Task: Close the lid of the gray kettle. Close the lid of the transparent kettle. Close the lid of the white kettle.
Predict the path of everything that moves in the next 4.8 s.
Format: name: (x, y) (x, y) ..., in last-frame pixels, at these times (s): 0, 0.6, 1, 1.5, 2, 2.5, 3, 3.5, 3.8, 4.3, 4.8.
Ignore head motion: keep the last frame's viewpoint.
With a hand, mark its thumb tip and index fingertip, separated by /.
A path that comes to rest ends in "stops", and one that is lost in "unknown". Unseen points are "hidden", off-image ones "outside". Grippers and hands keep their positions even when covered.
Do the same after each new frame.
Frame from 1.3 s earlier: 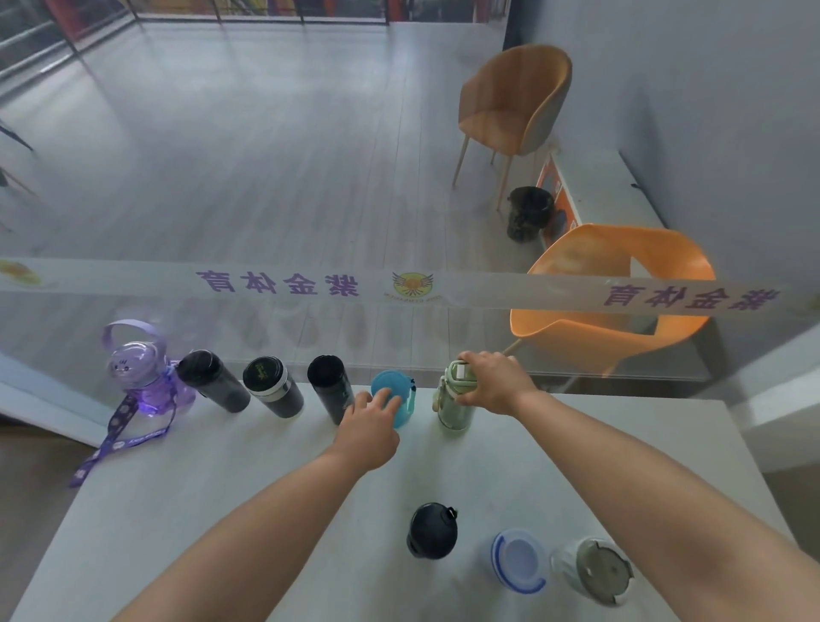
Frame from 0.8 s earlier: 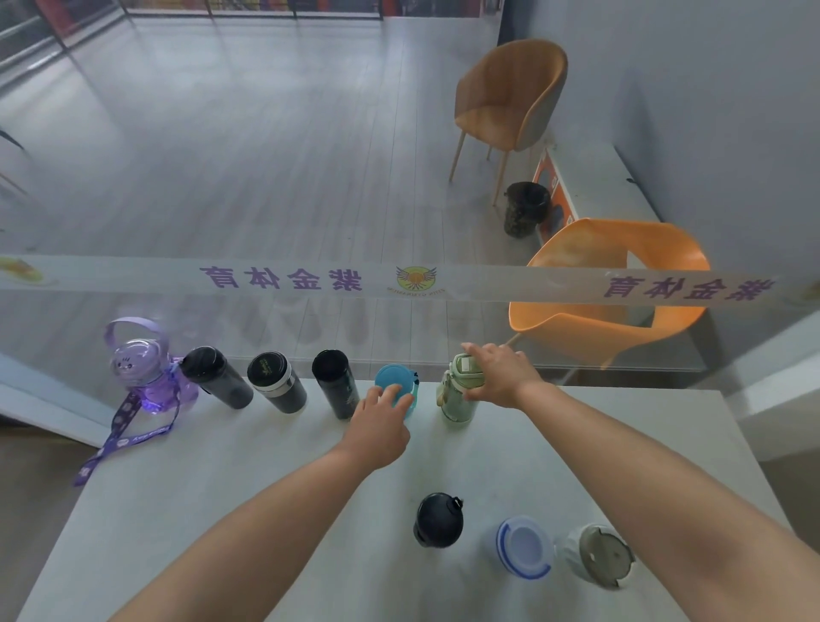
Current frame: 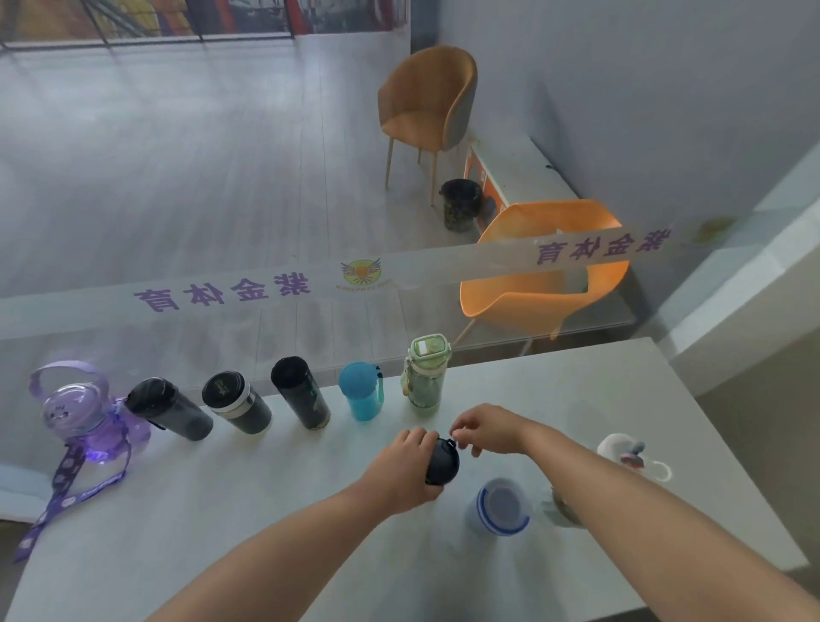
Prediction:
gray bottle with black lid: (441, 463) (504, 379) (495, 375) stops
lavender bottle with blue-rimmed lid: (501, 508) (501, 508) (501, 508) (501, 508) (505, 505) (555, 423) (559, 365) stops
transparent bottle with gray lid: (562, 508) (562, 508) (562, 508) (562, 508) (562, 508) (562, 508) (562, 508) (562, 508) (562, 508) (578, 504) (619, 401)
left hand: (445, 489)/(440, 440) (507, 387)/(504, 356) (492, 379)/(500, 351) (518, 394)/(517, 376) (503, 532)/(521, 475) (559, 439)/(559, 394) (569, 379)/(559, 350) (577, 378)/(567, 349) (589, 449)/(576, 431) (579, 523)/(593, 483) (641, 413)/(644, 371)
right hand: (456, 433)/(453, 440) (517, 357)/(516, 367) (512, 354)/(509, 364) (534, 376)/(528, 385) (541, 432)/(534, 437) (581, 400)/(573, 409) (580, 353)/(577, 353) (587, 352)/(587, 360) (605, 409)/(603, 410) (628, 448)/(623, 442) (646, 371)/(643, 385)

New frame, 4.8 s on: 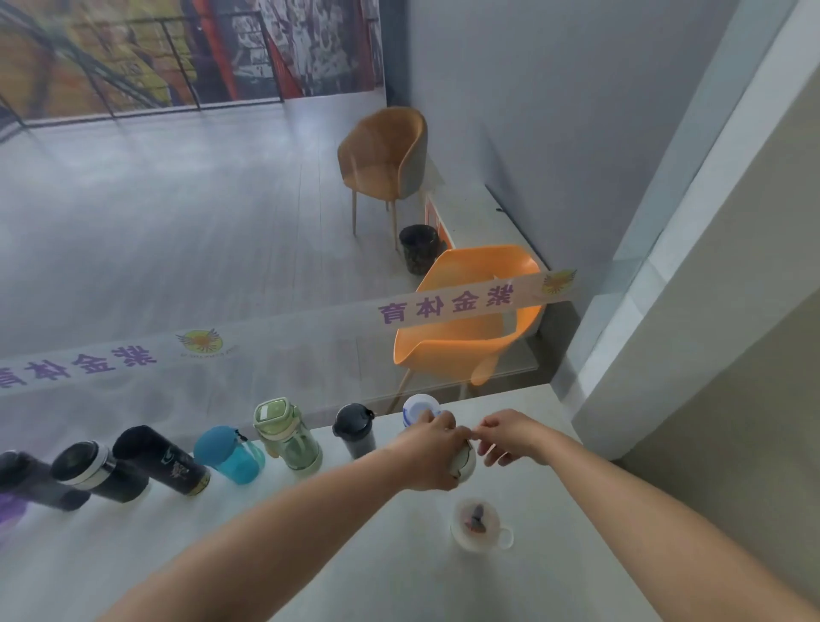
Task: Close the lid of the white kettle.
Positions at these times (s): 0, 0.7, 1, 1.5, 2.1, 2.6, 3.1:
transparent bottle with gray lid: (461, 460) (492, 416) stops
white bottle with ring handle: (477, 525) (477, 525) (477, 525) (477, 525) (503, 509) (551, 421) (547, 406)
left hand: (457, 477)/(468, 431) (504, 421)/(495, 392) (500, 426)/(493, 387) (462, 490)/(463, 479) (489, 526)/(489, 499) (506, 417)/(501, 402) (507, 417)/(500, 400)
right hand: (476, 430)/(478, 444) (506, 403)/(508, 409) (504, 407)/(505, 415) (497, 513)/(501, 508) (537, 516)/(533, 523) (581, 432)/(576, 436) (576, 416)/(571, 418)

